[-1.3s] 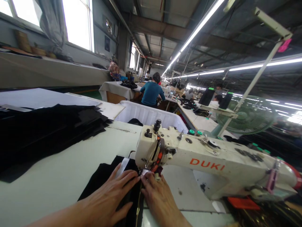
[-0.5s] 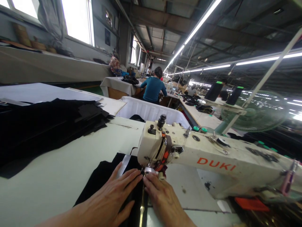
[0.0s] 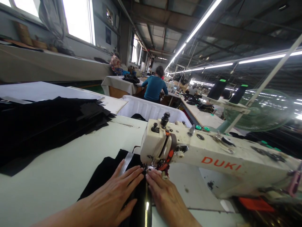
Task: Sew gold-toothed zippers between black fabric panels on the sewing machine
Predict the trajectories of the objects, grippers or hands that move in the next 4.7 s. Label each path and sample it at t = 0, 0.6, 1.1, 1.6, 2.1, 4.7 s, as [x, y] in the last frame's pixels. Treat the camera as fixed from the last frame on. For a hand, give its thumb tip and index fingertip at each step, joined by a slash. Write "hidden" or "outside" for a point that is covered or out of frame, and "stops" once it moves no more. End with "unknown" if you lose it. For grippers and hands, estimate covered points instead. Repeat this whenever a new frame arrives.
black fabric panel with gold ring and white label: [115, 188] [99, 222] [114, 210] [98, 226] outside hidden
gold-toothed zipper: [147, 204] outside [175, 208] outside outside [147, 182]
left hand: [132, 199]/[148, 176] outside outside/[128, 205] outside outside unknown
right hand: [153, 187]/[144, 176] outside [183, 219]/[181, 222] outside outside [157, 176]/[152, 174]

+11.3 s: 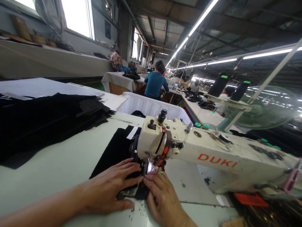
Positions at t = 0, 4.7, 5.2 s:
plain black fabric panel: hidden outside [107, 226]
left hand: [129, 205]/[145, 180] [123, 198]/[125, 189] [149, 180]/[149, 182]

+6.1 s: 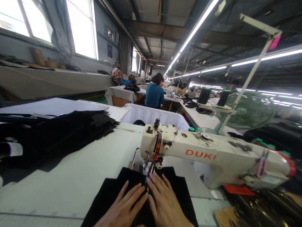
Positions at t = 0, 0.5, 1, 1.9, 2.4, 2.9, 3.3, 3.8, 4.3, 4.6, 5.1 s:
black fabric panel with gold ring and white label: [173, 199] [168, 190] [169, 186] [168, 185] [168, 184] [167, 183] [166, 180] [170, 190] [172, 205] stops
gold-toothed zipper: [146, 192] [143, 194] [145, 188] [144, 187] [144, 187] [145, 187] [145, 184] [145, 191] [145, 195] stops
plain black fabric panel: [116, 202] [115, 189] [120, 181] [119, 180] [119, 180] [120, 181] [120, 178] [117, 183] [109, 198] [110, 201] [108, 202]
left hand: [141, 222]/[152, 193] [139, 197]/[148, 175] [140, 200]/[147, 173] [139, 195]/[150, 172] [138, 194]/[148, 175] [140, 190]/[150, 173] [140, 190]/[150, 173] [138, 199]/[149, 180] outside/[135, 221] outside/[134, 221] outside/[133, 225]
right hand: [152, 193]/[146, 178] [148, 188]/[144, 176] [147, 191]/[144, 178] [147, 189]/[144, 177] [147, 188]/[145, 177] [149, 181]/[146, 172] [149, 181]/[145, 172] [150, 192]/[145, 178] outside/[140, 226] outside outside

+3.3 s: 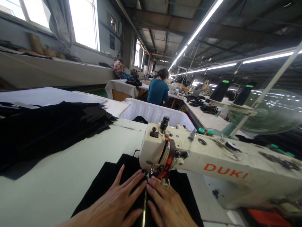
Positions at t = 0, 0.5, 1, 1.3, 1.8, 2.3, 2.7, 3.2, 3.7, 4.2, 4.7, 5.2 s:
black fabric panel with gold ring and white label: [174, 201] [178, 212] outside outside outside outside outside outside [176, 216] [175, 204] [172, 188] [173, 182]
gold-toothed zipper: [145, 203] [144, 213] [144, 223] [145, 224] [143, 225] [144, 223] [143, 225] [143, 224] [145, 202] [147, 185] [147, 176] [149, 170]
plain black fabric panel: [112, 192] [107, 203] outside outside outside outside outside outside [105, 204] [113, 187] [120, 171] [121, 169]
left hand: [137, 209]/[151, 186] [135, 225]/[150, 199] outside outside outside outside outside outside outside outside/[143, 217] outside/[147, 190] [134, 214]/[149, 185]
right hand: [150, 200]/[145, 185] [150, 212]/[144, 193] outside outside outside outside outside outside outside [146, 210]/[141, 215] [149, 190]/[142, 188] [152, 183]/[152, 174]

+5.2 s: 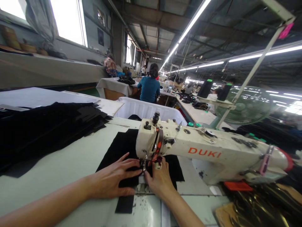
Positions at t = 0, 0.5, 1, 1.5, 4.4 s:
black fabric panel with gold ring and white label: [166, 169] [166, 168] [166, 168] [165, 168] outside
gold-toothed zipper: [145, 161] [145, 161] [143, 162] [143, 162] outside
plain black fabric panel: [120, 161] [120, 161] [120, 160] [122, 156] outside
left hand: [133, 194]/[145, 172] [131, 192]/[146, 173] [130, 186]/[146, 177] [129, 180]/[145, 172] outside/[109, 209]
right hand: [148, 171]/[148, 164] [150, 165]/[151, 158] [146, 174]/[142, 170] [146, 174]/[142, 169] outside

